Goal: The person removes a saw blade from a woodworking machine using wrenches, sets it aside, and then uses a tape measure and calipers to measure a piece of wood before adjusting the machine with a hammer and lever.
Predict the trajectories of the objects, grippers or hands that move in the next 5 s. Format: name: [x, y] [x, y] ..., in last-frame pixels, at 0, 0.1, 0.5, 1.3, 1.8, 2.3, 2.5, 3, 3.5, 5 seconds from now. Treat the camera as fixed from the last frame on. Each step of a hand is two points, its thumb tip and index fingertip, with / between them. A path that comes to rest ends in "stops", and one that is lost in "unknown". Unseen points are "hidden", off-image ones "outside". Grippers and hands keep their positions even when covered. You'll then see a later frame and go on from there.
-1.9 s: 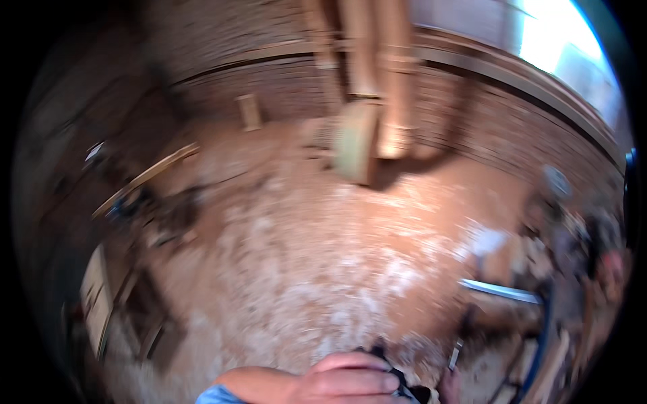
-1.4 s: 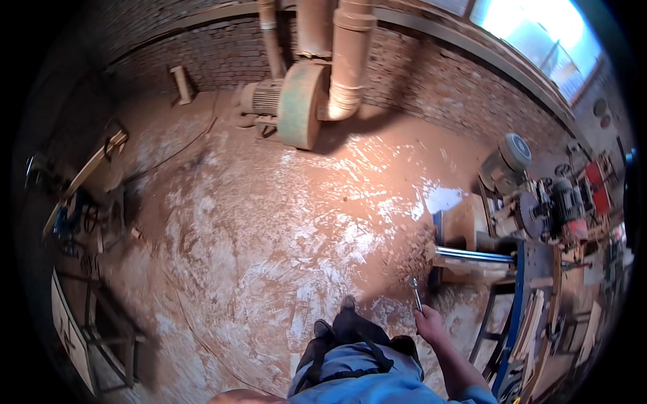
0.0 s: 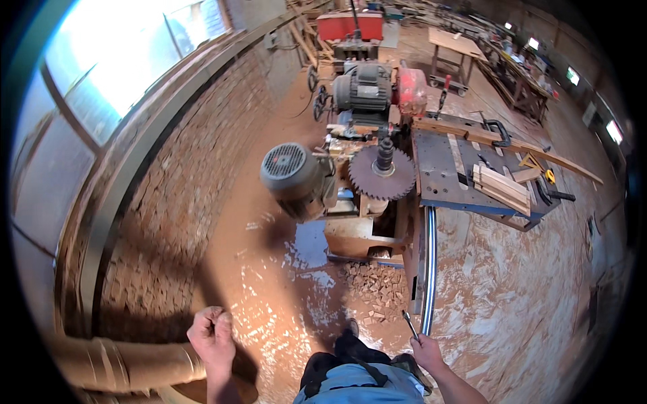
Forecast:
small open-end wrench: [411, 327] [416, 323] [439, 325] [377, 355] [382, 338] [392, 336] [409, 289] [414, 199] [398, 175] [395, 169]
large flat ring wrench: hidden hidden hidden hidden [330, 149] [307, 110] [289, 87] [362, 173] [375, 180] [359, 170]
left hand: [224, 315]/[220, 316] [209, 276]/[207, 278] [269, 149]/[267, 141] [322, 156]/[321, 153] [322, 151]/[324, 149] [295, 104]/[299, 98] [254, 78]/[253, 74] [334, 200]/[336, 199] [369, 203]/[370, 207] [337, 180]/[336, 186]
right hand: [411, 341]/[413, 343] [414, 337]/[415, 339] [431, 336]/[428, 340] [362, 356]/[358, 367] [370, 339]/[365, 351] [380, 342]/[375, 350] [394, 297]/[386, 306] [411, 205]/[404, 213] [402, 179]/[398, 191] [398, 173]/[396, 183]

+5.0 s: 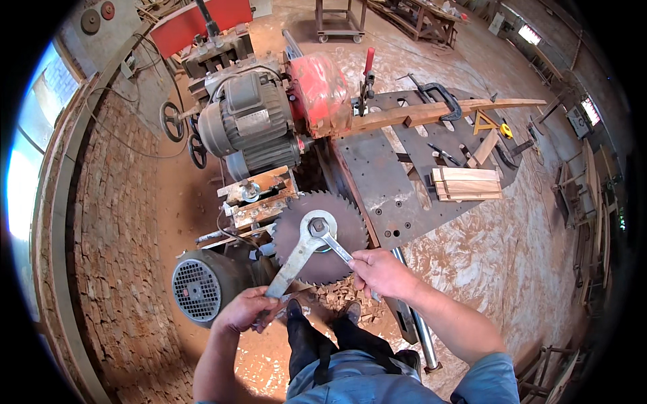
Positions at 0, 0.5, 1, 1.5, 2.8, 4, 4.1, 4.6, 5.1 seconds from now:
small open-end wrench: [344, 255] [335, 270] [335, 268] [339, 265] [307, 264] [419, 207] [420, 214] stops
large flat ring wrench: [293, 266] [315, 269] [332, 261] [326, 273] [337, 268] [398, 212] stops
left hand: [275, 301]/[276, 304] [314, 316]/[319, 319] [357, 310]/[358, 298] [336, 316]/[343, 316] [361, 308]/[365, 306] [326, 239]/[340, 215] [310, 242]/[319, 228] [310, 235]/[305, 219] [317, 237]/[310, 219]
right hand: [351, 262]/[353, 275] [334, 272]/[332, 287] [334, 272]/[333, 287] [339, 272]/[341, 286] [298, 267]/[292, 284] [418, 227]/[423, 214] [416, 239]/[417, 232] [422, 316]/[419, 314] [419, 323]/[417, 323]

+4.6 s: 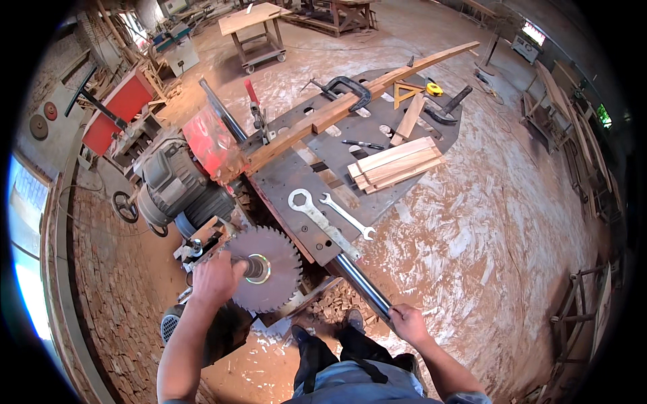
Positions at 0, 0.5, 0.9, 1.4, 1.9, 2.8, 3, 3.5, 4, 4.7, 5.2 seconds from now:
dark spindle nut: [241, 266] [237, 265] [239, 264] [242, 264] [242, 263] [242, 265] [242, 265] [170, 284] [184, 342] [180, 345] [180, 345]
left hand: [240, 273]/[233, 260] [245, 273]/[235, 259] [245, 273]/[235, 260] [247, 269]/[236, 260] [243, 270]/[233, 258] [246, 278]/[243, 260] [247, 271]/[242, 253] [178, 284]/[168, 276] [194, 341]/[177, 328] [267, 282]/[245, 258] [251, 277]/[252, 268]
right hand: [392, 312]/[391, 311] [393, 320]/[392, 319] [390, 324]/[389, 323] [391, 324]/[391, 323] [394, 325]/[392, 324] [392, 325]/[391, 325] [394, 327]/[394, 325] [402, 323]/[400, 325] [368, 313]/[368, 310] [260, 252]/[267, 262] [252, 245]/[264, 265]

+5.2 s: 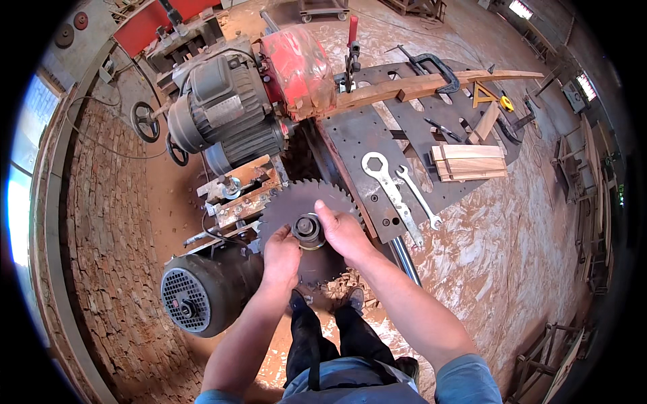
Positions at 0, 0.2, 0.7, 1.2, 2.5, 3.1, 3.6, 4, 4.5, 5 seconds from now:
circular saw blade: [310, 231] [310, 231] [310, 231] [310, 231] [318, 233] [315, 234] [309, 233] [307, 231] [461, 160] [478, 161]
flanged metal spacer sleeve: [308, 230] [306, 232] [306, 229] [271, 253] [260, 286] [259, 288] [257, 295] [245, 315] [239, 287] [288, 232]
left hand: [297, 237]/[298, 226] [293, 230]/[298, 226] [287, 222]/[299, 215] [260, 259]/[274, 220] [236, 292]/[264, 273] [230, 293]/[266, 274] [222, 297]/[259, 280] [204, 302]/[222, 292] [194, 291]/[226, 260] [247, 245]/[271, 215]
right hand: [320, 202]/[317, 227] [309, 201]/[314, 224] [304, 197]/[305, 220] [280, 211]/[288, 226] [347, 198]/[354, 194] [342, 187]/[346, 190] [333, 180]/[335, 186] [345, 171]/[341, 181] [498, 185]/[489, 179] [500, 187]/[492, 181]

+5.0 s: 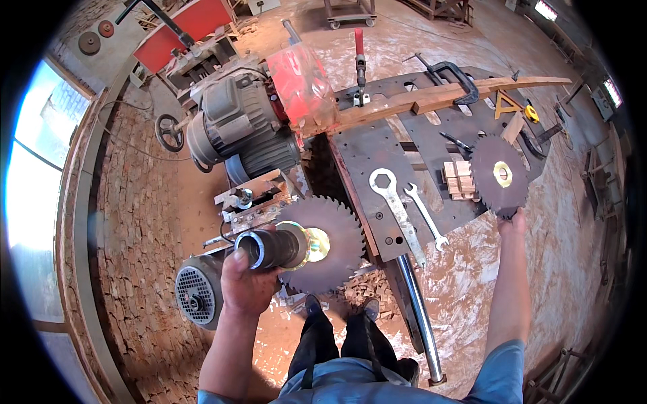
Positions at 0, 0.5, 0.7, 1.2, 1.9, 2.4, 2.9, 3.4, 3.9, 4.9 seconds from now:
flanged metal spacer sleeve: [273, 247] [296, 241] [298, 238] [303, 246] [305, 240] [303, 239] [304, 242] stops
left hand: [239, 255]/[267, 229] [276, 238]/[293, 224] [283, 237]/[299, 222] [295, 247]/[303, 226] [295, 238]/[297, 219] [296, 236]/[301, 219] [298, 245]/[303, 223] [298, 244]/[299, 219] [322, 259]/[302, 229] [320, 257]/[300, 227]
right hand: [521, 206]/[513, 198] [493, 223]/[485, 222] [377, 238]/[370, 227] [309, 240]/[310, 226] [309, 230]/[310, 222] [315, 229]/[318, 210] [314, 235]/[306, 225] [315, 229]/[304, 221] [311, 226]/[303, 227] [315, 232]/[308, 225]

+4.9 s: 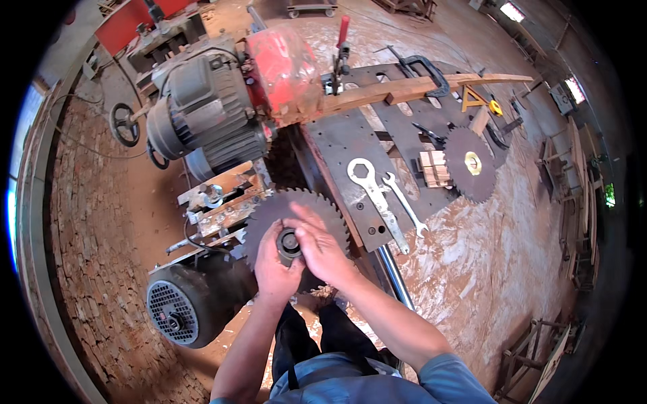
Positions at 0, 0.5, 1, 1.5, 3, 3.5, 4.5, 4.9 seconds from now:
dark spindle nut: [175, 321] [175, 321] [175, 321] [175, 321] [260, 250] [291, 237] [295, 240] [311, 245]
left hand: [303, 254]/[279, 224] [307, 253]/[286, 223] [301, 252]/[284, 224] [305, 251]/[292, 222] [265, 259]/[249, 240] [283, 251]/[285, 234] [297, 245]/[287, 237] [308, 249]/[302, 240]
right hand: [300, 229]/[288, 222] [345, 234]/[338, 227] [380, 251]/[373, 251] [399, 261]/[392, 261] [397, 280]/[390, 282] [404, 293]/[398, 296] [409, 229]/[420, 223] [412, 223]/[414, 225]

